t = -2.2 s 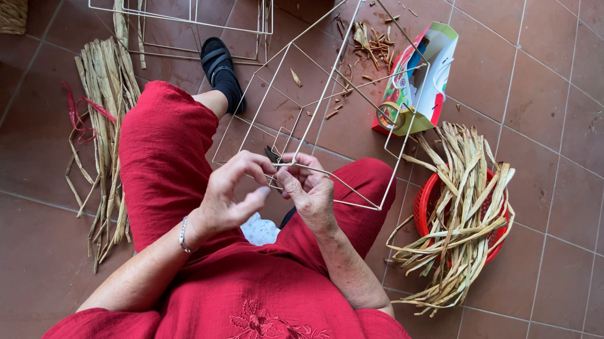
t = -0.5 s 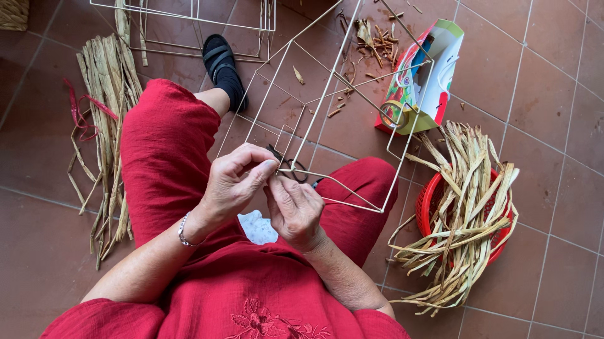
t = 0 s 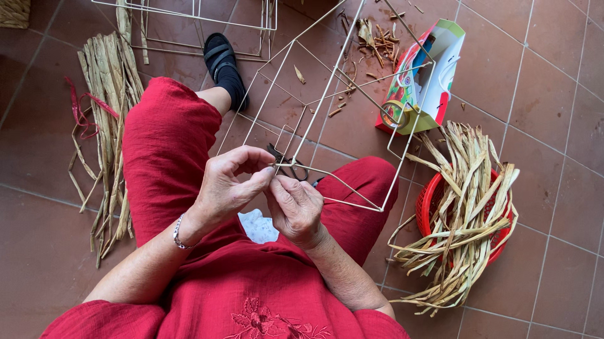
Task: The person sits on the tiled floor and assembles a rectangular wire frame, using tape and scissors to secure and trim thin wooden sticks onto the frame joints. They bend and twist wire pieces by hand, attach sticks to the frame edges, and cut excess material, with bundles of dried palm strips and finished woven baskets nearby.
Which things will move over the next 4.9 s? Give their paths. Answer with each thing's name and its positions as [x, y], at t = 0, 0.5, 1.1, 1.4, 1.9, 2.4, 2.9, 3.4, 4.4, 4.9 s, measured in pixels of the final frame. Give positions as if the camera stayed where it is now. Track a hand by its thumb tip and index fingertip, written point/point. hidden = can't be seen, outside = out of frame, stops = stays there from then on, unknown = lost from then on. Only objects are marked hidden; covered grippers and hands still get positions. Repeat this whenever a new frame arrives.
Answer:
rectangular wire basket frame: [323, 100] [322, 99] [325, 94] [337, 85] [339, 87] [338, 88] stops
left hand: [271, 170]/[271, 159] [258, 171]/[266, 162] [267, 161]/[266, 149] [293, 160]/[295, 147] [282, 144]/[284, 136] [286, 149]/[277, 147] [289, 143]/[279, 141] [286, 140]/[274, 138] [281, 141]/[270, 138] [279, 140]/[269, 134]
right hand: [268, 187]/[269, 177] [278, 182]/[278, 169] [295, 161]/[293, 151] [316, 158]/[317, 145] [300, 152]/[301, 144] [299, 166]/[304, 156] [291, 158]/[281, 148] [296, 159]/[283, 150] [286, 161]/[282, 154] [269, 167]/[282, 158]

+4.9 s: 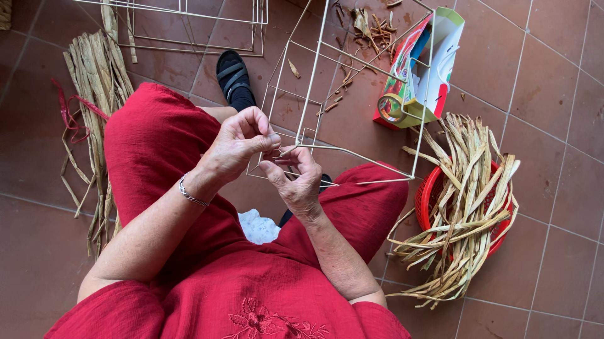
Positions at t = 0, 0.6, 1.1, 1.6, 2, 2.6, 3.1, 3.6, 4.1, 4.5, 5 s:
rectangular wire basket frame: [336, 85] [337, 84] [336, 83] [337, 82] [337, 82] [339, 83] [339, 82] [340, 83] [353, 83] [364, 90] [337, 113]
left hand: [274, 137]/[264, 131] [267, 134]/[259, 133] [271, 140]/[259, 136] [261, 150]/[257, 143] [263, 149]/[259, 141] [275, 133]/[267, 124] [280, 132]/[273, 122] [288, 126]/[283, 121] [193, 93]/[185, 85] [220, 110]/[218, 99] [245, 166]/[254, 183]
right hand: [265, 165]/[278, 155] [292, 151]/[282, 152] [285, 143]/[285, 141] [288, 152]/[286, 148] [283, 159]/[282, 150] [279, 156]/[286, 151] [273, 160]/[284, 138] [285, 164]/[294, 137] [278, 161]/[295, 140] [349, 100]/[364, 75] [436, 22]/[437, 7]

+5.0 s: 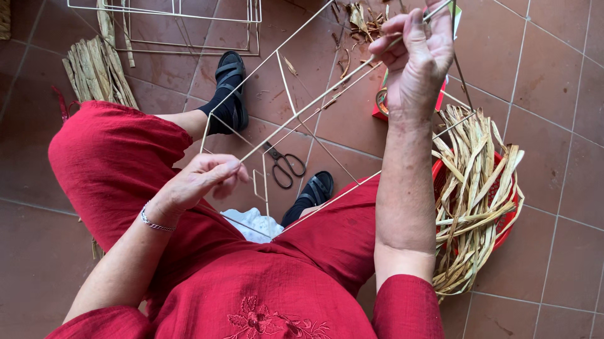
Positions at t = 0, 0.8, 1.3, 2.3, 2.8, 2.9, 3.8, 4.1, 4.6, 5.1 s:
rectangular wire basket frame: [326, 108] [305, 98] [304, 92] [310, 98] [297, 90] [299, 86] [311, 95] [313, 92] [308, 82] [310, 82]
left hand: [237, 164]/[247, 181] [310, 94]/[322, 98] [213, 69]/[229, 73] [205, 99]/[208, 89] [183, 103]/[186, 84] [181, 100]/[184, 80] [231, 104]/[248, 100] [238, 98]/[240, 97] [222, 98]/[223, 102] [234, 106]/[238, 106]
right hand: [421, 10]/outside [304, 163]/[294, 160] [334, 153]/[327, 139] [377, 141]/[377, 114] [399, 120]/[406, 104] [407, 118]/[415, 103] [428, 146]/[413, 150] [432, 142]/[418, 145] [433, 138]/[423, 143] [432, 135]/[423, 138]

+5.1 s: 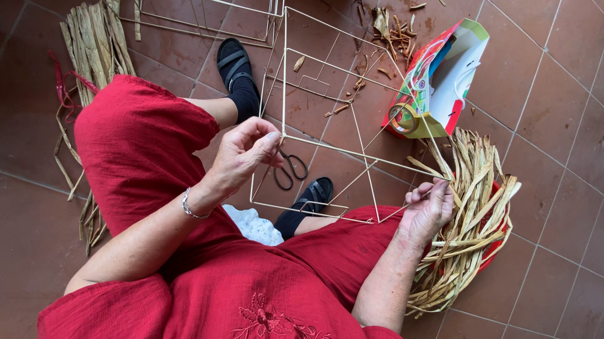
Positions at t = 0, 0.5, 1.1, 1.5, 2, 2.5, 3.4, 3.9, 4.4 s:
rectangular wire basket frame: [343, 121] [345, 121] [341, 111] [342, 108] [344, 110] [345, 110] [344, 104] stops
left hand: [272, 138]/[275, 137] [285, 153]/[289, 142] [279, 139]/[289, 146] [279, 139]/[289, 137] [285, 136]/[287, 131] [280, 131]/[276, 127] [282, 111]/[275, 117] [275, 124]/[275, 126] [274, 136]/[278, 124]
right hand: [447, 184]/[437, 184] [418, 184]/[427, 185] [293, 150]/[301, 129] [297, 138]/[296, 130] [302, 135]/[301, 128] [298, 133]/[299, 128] [298, 132]/[302, 124] stops

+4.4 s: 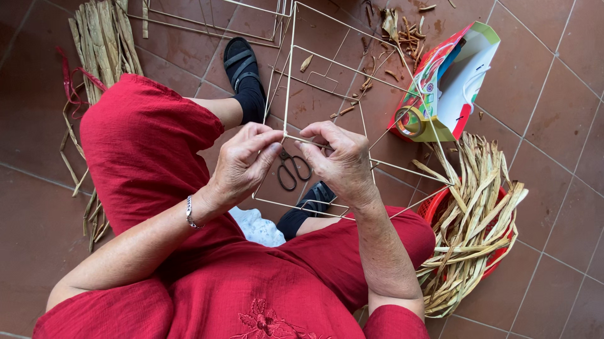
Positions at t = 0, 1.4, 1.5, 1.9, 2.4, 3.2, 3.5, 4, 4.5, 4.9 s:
left hand: [277, 149]/[282, 136] [279, 146]/[283, 141] [278, 144]/[281, 132] [278, 143]/[285, 137] [285, 136]/[289, 130] [287, 156]/[276, 148] [293, 158]/[293, 158] [278, 161]/[276, 167] [285, 128]/[295, 111] [288, 132]/[294, 128]
right hand: [304, 144]/[304, 133] [302, 143]/[299, 135] [301, 143]/[298, 135] [300, 149]/[296, 135] [305, 138]/[294, 138] [305, 145]/[296, 143] [306, 137]/[299, 140] [308, 135]/[306, 131] [298, 127]/[317, 129] [296, 131]/[322, 136]

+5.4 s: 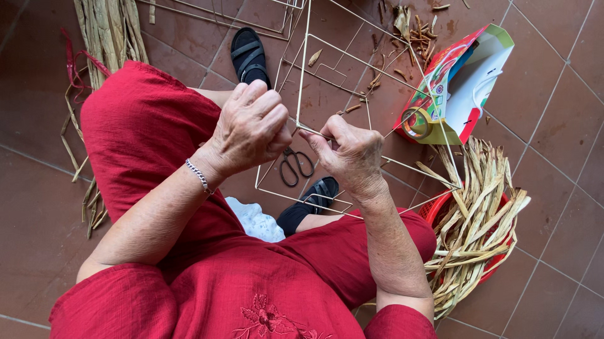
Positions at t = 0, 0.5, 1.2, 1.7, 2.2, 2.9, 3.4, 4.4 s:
rectangular wire basket frame: [354, 110] [353, 109] [406, 115] [404, 105] [422, 121] [403, 131] [400, 134] [421, 138]
black metal scissors: [293, 161] [293, 161] [293, 161] [301, 161] [283, 199] [378, 260] [378, 229] [379, 245]
left hand: [280, 124]/[275, 122] [289, 126]/[295, 135] [327, 73]/[329, 77] [327, 60]/[327, 73] [351, 119]/[352, 124] [351, 187]/[356, 189] [351, 188]/[356, 188] [380, 191]/[386, 182]
right hand: [304, 133]/[325, 140] [306, 133]/[320, 124] [281, 184]/[285, 181] [305, 158]/[314, 156] [289, 195]/[299, 173] [402, 278]/[366, 226] [364, 237]/[401, 203] [370, 249]/[392, 213]

